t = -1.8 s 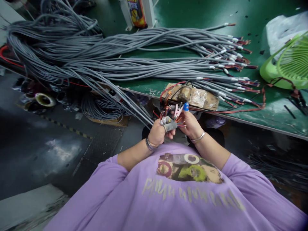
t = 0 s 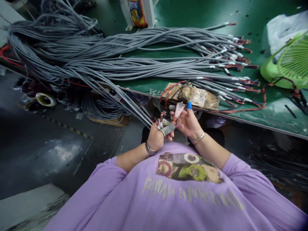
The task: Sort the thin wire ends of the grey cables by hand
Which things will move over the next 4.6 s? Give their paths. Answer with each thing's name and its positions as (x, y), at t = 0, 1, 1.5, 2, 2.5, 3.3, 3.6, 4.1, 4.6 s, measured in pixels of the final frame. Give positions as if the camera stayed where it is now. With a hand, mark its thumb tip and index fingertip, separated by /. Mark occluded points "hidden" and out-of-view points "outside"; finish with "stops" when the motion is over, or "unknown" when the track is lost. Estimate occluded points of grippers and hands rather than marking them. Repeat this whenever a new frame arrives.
left hand: (175, 125)/(170, 129) (176, 122)/(173, 125) (175, 123)/(171, 126) (180, 142)/(181, 141) (188, 138)/(192, 135) (168, 129)/(164, 133) (174, 135)/(169, 135) (171, 126)/(169, 132) (173, 129)/(170, 135)
right hand: (186, 101)/(176, 109) (185, 101)/(176, 109) (188, 101)/(177, 109) (188, 127)/(179, 125) (198, 136)/(186, 123) (168, 125)/(167, 126) (165, 128)/(168, 129) (171, 127)/(172, 125) (171, 123)/(171, 123)

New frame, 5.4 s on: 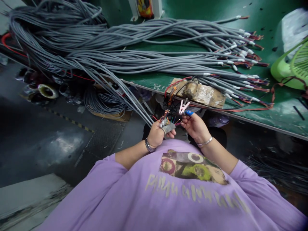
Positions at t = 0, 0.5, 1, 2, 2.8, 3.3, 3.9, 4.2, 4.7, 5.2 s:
left hand: (175, 124)/(173, 129) (184, 119)/(179, 126) (183, 121)/(179, 128) (181, 118)/(177, 125) (180, 116)/(177, 121) (180, 118)/(176, 121) (182, 128)/(176, 128) (180, 126)/(176, 128) (180, 125)/(177, 130) (172, 121)/(172, 125)
right hand: (186, 110)/(187, 115) (194, 98)/(178, 107) (196, 96)/(180, 106) (195, 97)/(181, 108) (191, 97)/(181, 106) (192, 97)/(181, 104) (178, 121)/(179, 122) (178, 119)/(177, 120) (176, 120)/(179, 122) (175, 120)/(176, 121)

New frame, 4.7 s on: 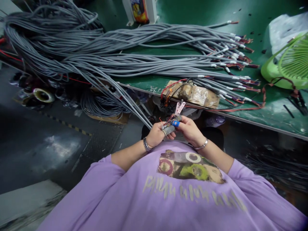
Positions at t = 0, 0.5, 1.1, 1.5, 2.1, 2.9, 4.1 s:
left hand: (176, 126)/(174, 131) (169, 123)/(169, 127) (169, 123)/(169, 128) (167, 120)/(166, 125) (169, 121)/(169, 126) (178, 115)/(175, 123) (175, 115)/(173, 120)
right hand: (172, 121)/(175, 123) (172, 121)/(172, 123) (171, 124)/(174, 124) (172, 125)/(173, 124) (169, 121)/(172, 123) (186, 98)/(178, 108) (184, 100)/(175, 109)

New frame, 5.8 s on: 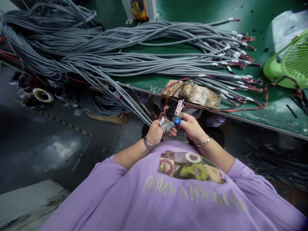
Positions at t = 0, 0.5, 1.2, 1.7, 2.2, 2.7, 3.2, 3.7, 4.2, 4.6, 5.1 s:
left hand: (175, 123)/(173, 128) (170, 120)/(170, 124) (172, 121)/(170, 126) (176, 120)/(173, 125) (179, 118)/(175, 125) (174, 120)/(173, 125) (176, 116)/(173, 121) (174, 121)/(172, 124) (172, 120)/(171, 123) (174, 117)/(172, 120) (176, 117)/(173, 120)
right hand: (173, 120)/(175, 121) (172, 119)/(177, 121) (170, 120)/(175, 122) (182, 106)/(179, 113) (187, 96)/(177, 107) (185, 99)/(176, 107) (186, 98)/(175, 108) (188, 100)/(178, 108) (187, 100)/(177, 112) (186, 100)/(179, 111) (189, 97)/(178, 107)

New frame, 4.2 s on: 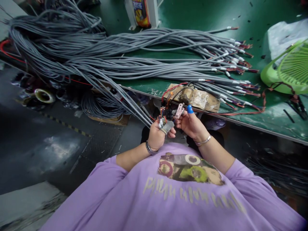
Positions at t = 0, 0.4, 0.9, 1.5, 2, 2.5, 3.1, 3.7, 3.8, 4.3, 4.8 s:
left hand: (173, 123)/(172, 125) (175, 120)/(172, 123) (176, 119)/(174, 123) (172, 123)/(170, 126) (176, 120)/(173, 123) (176, 120)/(173, 124) (173, 124)/(171, 127) (173, 124)/(170, 126) (174, 124)/(171, 126) (174, 127)/(172, 127) (175, 130)/(176, 127)
right hand: (187, 104)/(177, 115) (186, 103)/(180, 114) (189, 101)/(178, 110) (190, 106)/(180, 117) (187, 101)/(177, 110) (186, 99)/(177, 108) (183, 117)/(178, 122) (180, 123)/(178, 123) (179, 124)/(177, 123) (177, 123)/(177, 124) (188, 101)/(178, 110)

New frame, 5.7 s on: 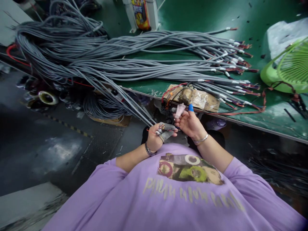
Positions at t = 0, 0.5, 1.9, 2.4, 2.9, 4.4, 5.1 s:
left hand: (173, 133)/(174, 129) (178, 125)/(177, 122) (180, 136)/(180, 129) (178, 131)/(175, 131) (172, 127)/(167, 130) (172, 125)/(168, 129) (168, 123)/(166, 127)
right hand: (191, 102)/(178, 113) (184, 102)/(175, 111) (174, 128)/(175, 125) (176, 127)/(177, 129) (178, 121)/(181, 122) (168, 122)/(170, 122) (170, 122)/(172, 123)

